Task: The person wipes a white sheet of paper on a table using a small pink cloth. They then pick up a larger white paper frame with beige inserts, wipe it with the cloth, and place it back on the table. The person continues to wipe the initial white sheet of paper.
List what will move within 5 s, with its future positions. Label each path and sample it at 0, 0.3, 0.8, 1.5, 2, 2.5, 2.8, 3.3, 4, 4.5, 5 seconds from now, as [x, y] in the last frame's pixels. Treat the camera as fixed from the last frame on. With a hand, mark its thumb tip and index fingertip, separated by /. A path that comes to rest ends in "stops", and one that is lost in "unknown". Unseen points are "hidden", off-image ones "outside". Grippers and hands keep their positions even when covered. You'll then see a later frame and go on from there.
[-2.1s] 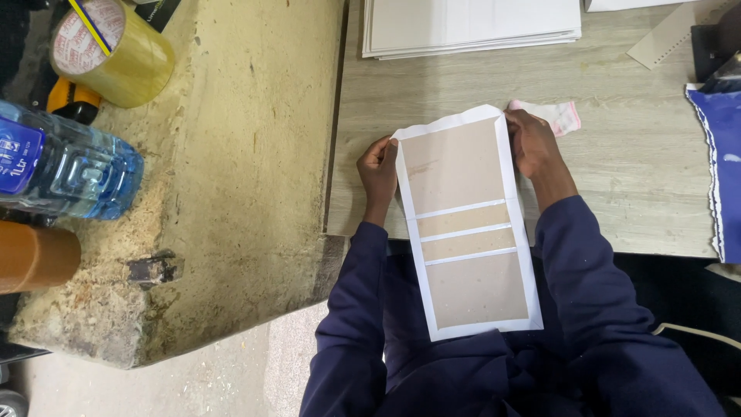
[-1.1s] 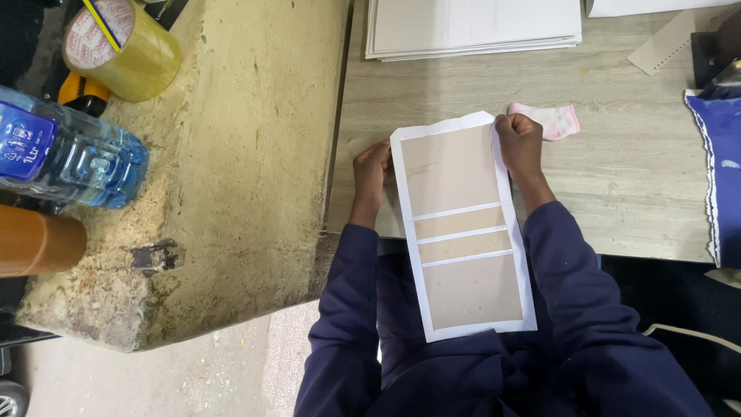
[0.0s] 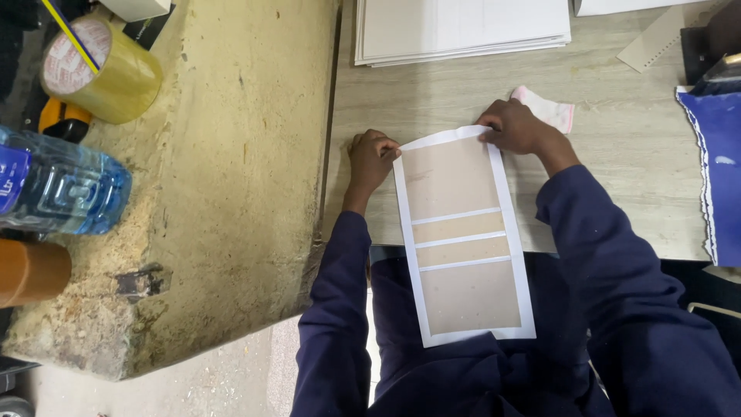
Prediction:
small pink and white sock cloth: [545, 110] [545, 110] [545, 110] [545, 110] [530, 109] [421, 141] [423, 140] [433, 102] [458, 129] [438, 137] [558, 122]
left hand: [398, 151]/[398, 148] [399, 151]/[402, 149] [413, 170]/[410, 146] [417, 167]/[421, 156] [417, 169]/[424, 156] [419, 169]/[427, 162] [418, 170]/[427, 162] [417, 166]/[426, 157] [427, 173]/[435, 162] [422, 179]/[429, 180] [386, 245]/[395, 261]
right hand: [476, 141]/[477, 131] [413, 168]/[422, 146] [422, 175]/[420, 163] [424, 168]/[448, 148] [545, 110]/[538, 105] [431, 140]/[431, 139] [429, 141]/[427, 136] [444, 100]/[443, 97] [468, 140]/[467, 140] [452, 146]/[453, 148] [555, 127]/[563, 128]

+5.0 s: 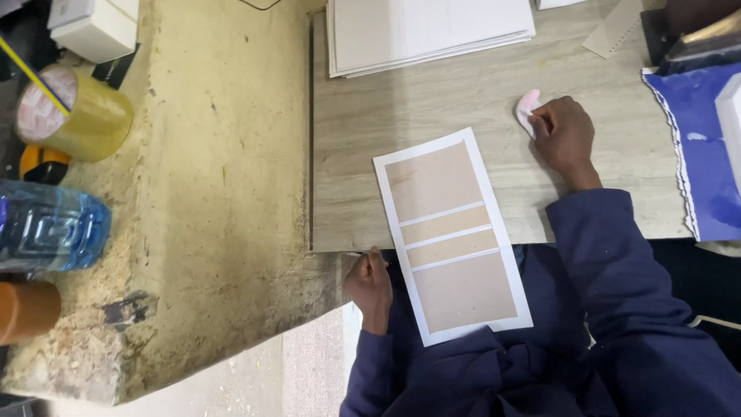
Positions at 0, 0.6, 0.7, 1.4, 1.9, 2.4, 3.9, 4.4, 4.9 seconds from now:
white paper-covered board with beige cardboard panels: [449, 235] [432, 193] [429, 174] [444, 175] [447, 160] stops
small pink and white sock cloth: [529, 112] [525, 118] [526, 117] [575, 107] [472, 170] [473, 141] [534, 92] [531, 90] [497, 147]
left hand: [373, 251]/[383, 266] [407, 191]/[389, 151] [411, 174]/[416, 141] [435, 228]/[439, 215] [411, 178]/[397, 155] [393, 177]/[380, 156] stops
right hand: [528, 118]/[536, 118] [530, 123]/[532, 125] [531, 123]/[533, 126] [584, 101]/[586, 103] [486, 182]/[484, 178] [485, 150]/[490, 151] [538, 105]/[542, 112] [530, 106]/[536, 114] [507, 159]/[517, 163]

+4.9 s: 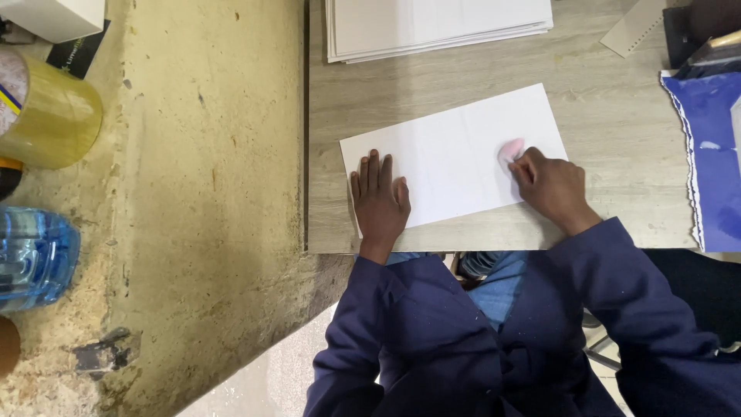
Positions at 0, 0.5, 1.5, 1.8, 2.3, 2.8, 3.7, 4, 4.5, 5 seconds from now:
small pink and white sock cloth: [511, 153] [559, 126] [554, 130] [542, 99] [465, 137] [475, 158] [445, 153] [431, 106] [448, 182] [423, 140]
right hand: [520, 166]/[529, 171] [553, 143]/[562, 146] [557, 145]/[567, 141] [538, 112]/[549, 110] [475, 154]/[477, 151] [482, 170]/[487, 169] [455, 166]/[456, 163] [443, 118]/[441, 117] [464, 194]/[460, 195] [437, 154]/[438, 158]

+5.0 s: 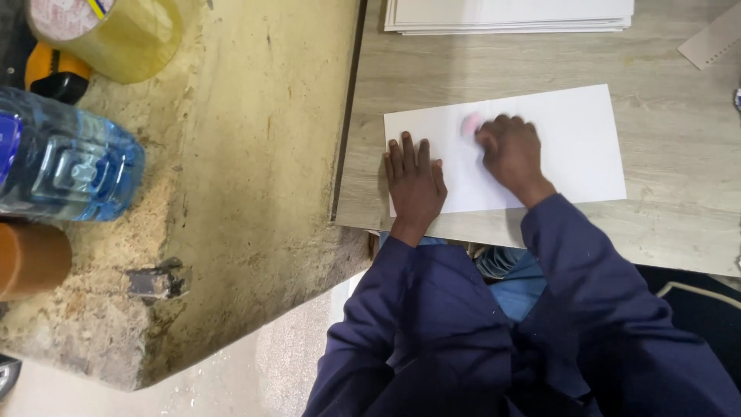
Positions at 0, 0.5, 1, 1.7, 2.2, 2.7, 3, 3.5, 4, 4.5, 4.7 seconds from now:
small pink and white sock cloth: [471, 125] [458, 129] [461, 187] [444, 102] [448, 142] [453, 94] [438, 187] [459, 88] [583, 92] [479, 101] [590, 91]
left hand: [439, 163]/[424, 142] [427, 163]/[424, 146] [428, 163]/[420, 143] [427, 163]/[419, 144] [427, 163]/[420, 143] [426, 163]/[421, 143] [409, 165]/[406, 138] [414, 164]/[413, 141] stops
right hand: [484, 141]/[483, 146] [476, 139]/[469, 142] [483, 194]/[477, 198] [458, 118]/[452, 118] [467, 156]/[462, 158] [451, 106]/[458, 111] [440, 195]/[453, 200] [457, 100]/[464, 101] [572, 105]/[589, 93] [485, 112]/[491, 102] [587, 100]/[599, 101]

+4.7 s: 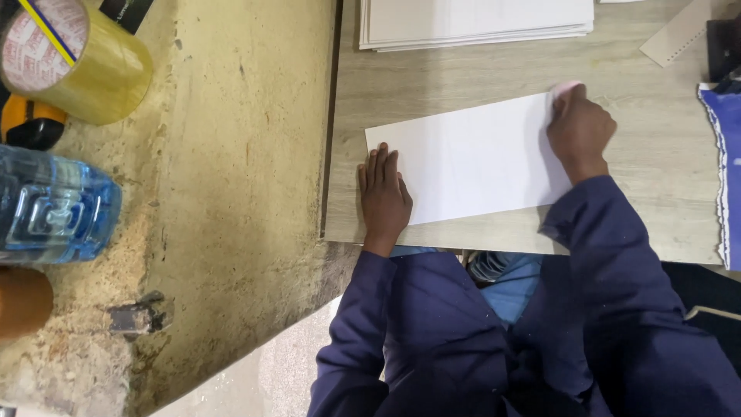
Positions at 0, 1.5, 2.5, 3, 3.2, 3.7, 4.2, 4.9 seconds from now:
small pink and white sock cloth: [562, 93] [516, 180] [533, 144] [540, 137] [502, 167] [493, 129] [483, 118] [453, 131]
right hand: [559, 102]/[571, 102] [531, 190]/[529, 193] [542, 148]/[551, 155] [539, 151]/[546, 159] [512, 181]/[515, 180] [502, 145]/[503, 147] [499, 129]/[493, 130] [466, 141]/[466, 145]

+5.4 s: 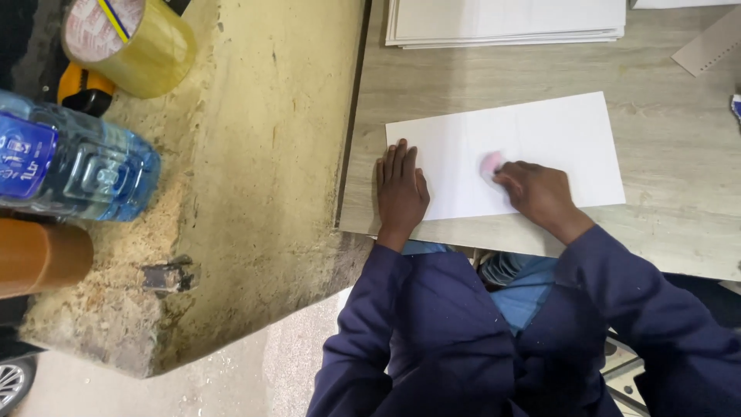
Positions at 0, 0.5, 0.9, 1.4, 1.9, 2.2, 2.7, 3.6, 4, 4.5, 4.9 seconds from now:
white paper-covered board with beige cardboard panels: [505, 159] [505, 162] [507, 161] [508, 161] [513, 162] [513, 163] [513, 164] [545, 209] [569, 10] [504, 15] outside
small pink and white sock cloth: [492, 166] [460, 133] [486, 138] [414, 163] [555, 140] [567, 142] [445, 170] [386, 177] [396, 165] [403, 161] [405, 162]
left hand: [419, 171]/[414, 149] [413, 168]/[413, 148] [418, 168]/[414, 151] [422, 174]/[414, 151] [416, 170]/[416, 160] [461, 195]/[436, 158] [424, 176]/[422, 178] [361, 167]/[356, 167] [370, 168]/[369, 165] [375, 164]/[376, 162] [377, 165]/[378, 163]
right hand: [505, 168]/[507, 174] [475, 152]/[473, 131] [490, 145]/[496, 141] [428, 170]/[419, 172] [554, 154]/[560, 154] [555, 155]/[561, 155] [448, 181]/[459, 157] [520, 251]/[498, 229] [672, 28]/[668, 12] [546, 38]/[537, 49] [562, 46]/[572, 36]

